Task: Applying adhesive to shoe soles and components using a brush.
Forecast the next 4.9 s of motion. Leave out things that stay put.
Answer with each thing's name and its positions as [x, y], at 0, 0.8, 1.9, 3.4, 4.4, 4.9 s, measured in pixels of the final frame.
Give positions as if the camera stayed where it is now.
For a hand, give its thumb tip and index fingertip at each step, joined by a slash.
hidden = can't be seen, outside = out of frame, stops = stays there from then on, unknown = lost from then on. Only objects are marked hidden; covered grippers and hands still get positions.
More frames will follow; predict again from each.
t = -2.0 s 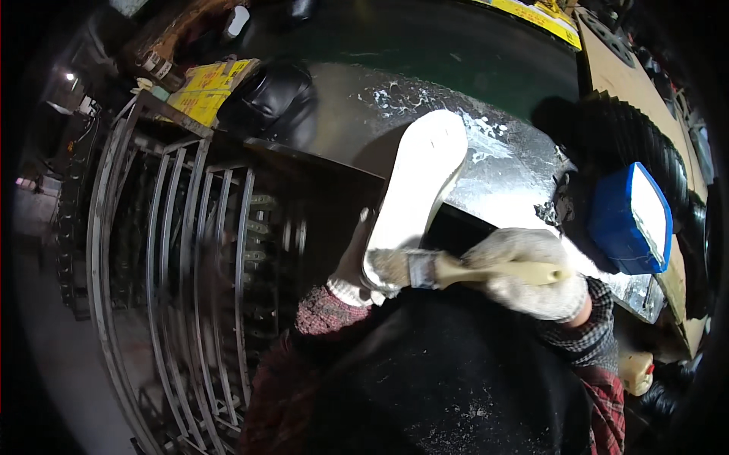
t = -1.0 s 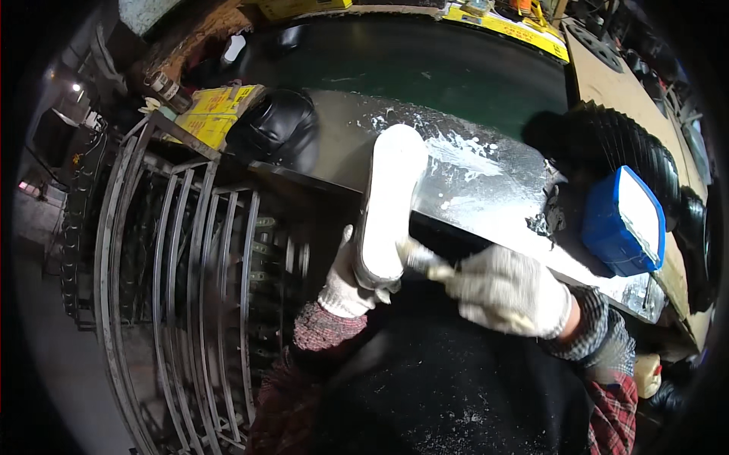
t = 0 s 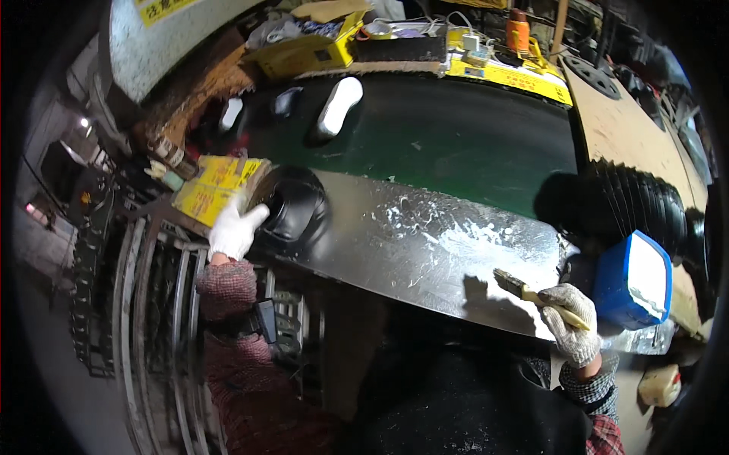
wooden-handled glue brush: [538, 299] [674, 316] [458, 388] [543, 318] [521, 285] [504, 294]
black leather shoe upper: [290, 208] [419, 238] [468, 254] [334, 113] stops
left hand: [257, 206]/[235, 187] [423, 277]/[424, 250] [449, 304]/[451, 307] [385, 170]/[396, 173] [294, 303]/[291, 306] [295, 313]/[302, 309]
right hand: [541, 312]/[543, 297] [672, 318]/[676, 313] [460, 411]/[458, 369] [553, 340]/[558, 320] [527, 298]/[537, 274] [506, 311]/[518, 293]

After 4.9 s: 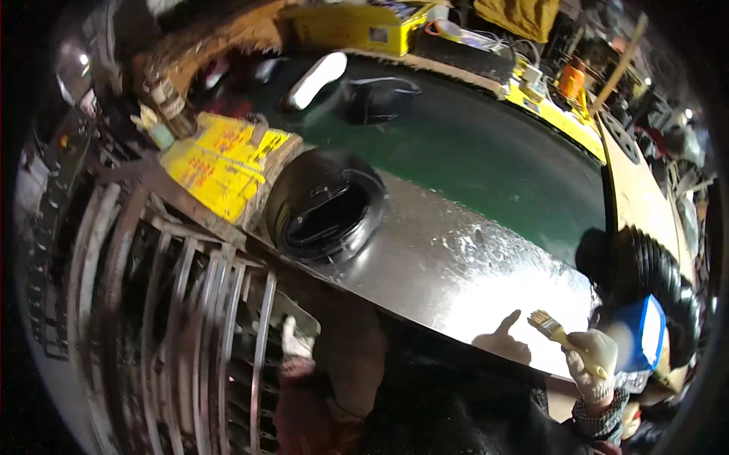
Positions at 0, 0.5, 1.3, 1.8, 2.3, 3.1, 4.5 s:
wooden-handled glue brush: [565, 340] [608, 355] [660, 367] [574, 332] [570, 400] [585, 297] [587, 363]
shoe last with white insole: [290, 313] [437, 431] [550, 392] [498, 361] [511, 360] [498, 366] [567, 173]
black leather shoe upper: [327, 207] [327, 207] [327, 207] [327, 207] [327, 207] [327, 207] [319, 146]
left hand: [288, 320]/[295, 315] [334, 443]/[395, 400] [437, 378]/[480, 396] [436, 363]/[476, 365] [428, 363]/[471, 360] [420, 365]/[466, 361] [262, 186]/[244, 171]
right hand: [567, 356]/[575, 340] [607, 367]/[616, 352] [666, 369]/[662, 364] [583, 338]/[573, 333] [564, 393]/[562, 386] [590, 308]/[585, 297] [585, 376]/[593, 362]

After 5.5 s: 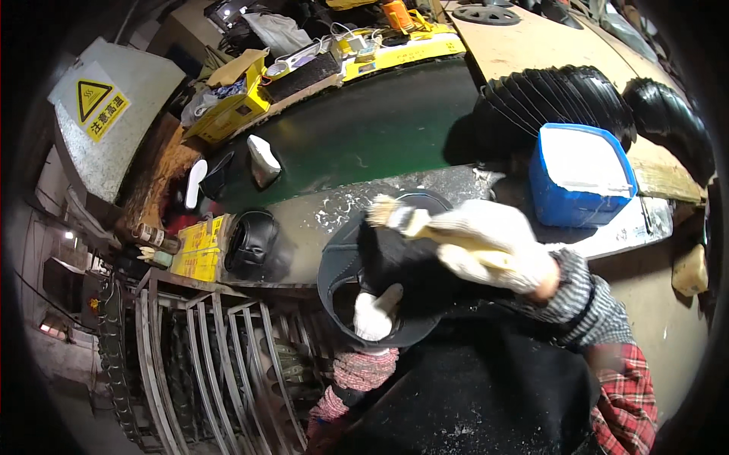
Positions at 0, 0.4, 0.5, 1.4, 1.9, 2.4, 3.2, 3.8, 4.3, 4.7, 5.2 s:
wooden-handled glue brush: [439, 230] [448, 186] [374, 206] [517, 175] [499, 253] [462, 233] [424, 215] [551, 153] [627, 173] [591, 220] [431, 294]
black leather shoe upper: [387, 271] [364, 265] [386, 260] [371, 260] [307, 168] [261, 167] stops
shoe last with white insole: hidden hidden hidden hidden hidden hidden [295, 353] [289, 344] [397, 287] [376, 293] [379, 286]
left hand: [398, 287]/[395, 257] [375, 282]/[369, 257] [382, 277]/[379, 252] [368, 283]/[371, 263] [309, 178]/[319, 175] [326, 354]/[333, 351] [300, 344]/[308, 345] [314, 386]/[330, 347] [346, 295]/[400, 268] [335, 317]/[394, 319] [345, 316]/[390, 301]
right hand: [462, 243]/[454, 215] [456, 195]/[448, 184] [380, 236]/[376, 219] [531, 201]/[524, 179] [511, 271]/[510, 247] [480, 237]/[482, 223] [429, 218]/[431, 205] [587, 172]/[576, 148] [631, 164]/[630, 164] [599, 221]/[591, 209] [426, 267]/[429, 260]

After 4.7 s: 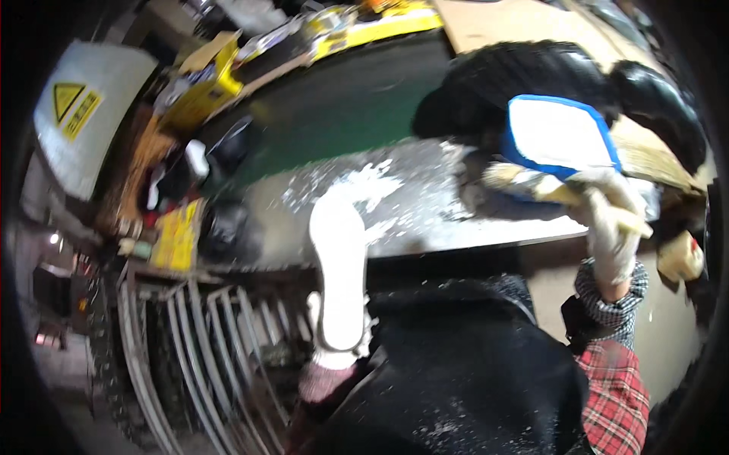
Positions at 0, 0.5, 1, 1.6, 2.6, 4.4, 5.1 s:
wooden-handled glue brush: [560, 193] [392, 270] [369, 257] [371, 260] [419, 221] [328, 318] [433, 219]
shoe last with white insole: [339, 271] [352, 265] [347, 260] [345, 272] [243, 132] stops
black leather shoe upper: [226, 231] [226, 231] [226, 231] [226, 231] [231, 225] [352, 208] [312, 247]
left hand: [305, 296]/[363, 296] [316, 295]/[359, 278] [315, 279]/[352, 265] [310, 290]/[348, 275] [208, 235]/[201, 234] [333, 238]/[342, 237] [327, 274]/[329, 258]
right hand: [570, 194]/[561, 181] [386, 242]/[390, 235] [357, 268]/[363, 266] [394, 251]/[390, 243] [430, 235]/[423, 216] [337, 331]/[327, 307] [454, 241]/[438, 233]

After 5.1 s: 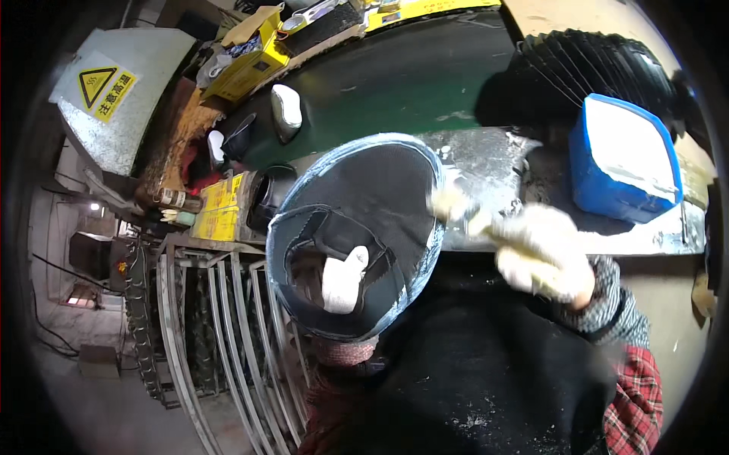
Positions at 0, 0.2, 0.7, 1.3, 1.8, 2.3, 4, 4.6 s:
wooden-handled glue brush: [490, 225] [507, 255] [496, 235] [450, 187] [441, 222] [687, 149] [373, 220] [456, 165]
black leather shoe upper: [357, 233] [348, 186] [244, 130] stops
shoe last with white insole: hidden hidden hidden hidden [318, 334] [311, 276] [376, 262] [381, 262]
left hand: [369, 267]/[373, 249] [356, 189]/[356, 177] [363, 266]/[384, 259] [318, 321]/[324, 322] [335, 351]/[349, 342] [300, 320]/[345, 269] [358, 274]/[392, 262] [361, 282]/[393, 268]
right hand: [509, 256]/[493, 241] [512, 281]/[509, 253] [515, 255]/[519, 229] [453, 202]/[469, 174] [445, 235]/[458, 215] [689, 172]/[687, 156] [370, 241]/[375, 234] [465, 170]/[459, 165]

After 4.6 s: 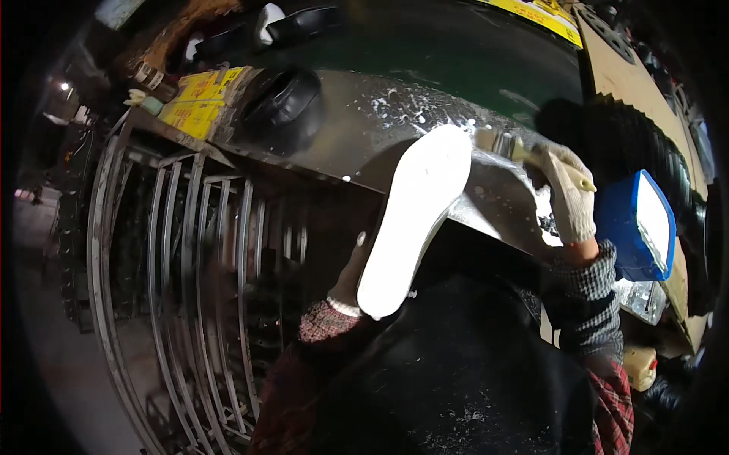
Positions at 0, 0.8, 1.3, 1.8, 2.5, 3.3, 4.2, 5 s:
wooden-handled glue brush: [530, 156] [446, 248] [547, 229] [681, 246] [627, 239] [422, 247] [519, 281] [526, 238]
shoe last with white insole: [415, 218] [394, 149] outside stops
black leather shoe upper: [279, 107] [279, 107] [279, 99] [263, 93] [413, 178] [447, 142] [386, 159] [336, 20]
left hand: [357, 232]/[400, 228] [343, 161]/[380, 161] [262, 91]/[236, 75] [254, 110]/[262, 102] [417, 210]/[420, 183] [423, 179]/[433, 182] [400, 171]/[407, 169] [317, 162]/[334, 156]
right hand: [540, 165]/[530, 157] [463, 287]/[445, 258] [548, 240]/[549, 227] [677, 253]/[678, 242] [632, 264]/[635, 248] [426, 278]/[424, 229] [528, 304]/[526, 278] [539, 270]/[546, 247]

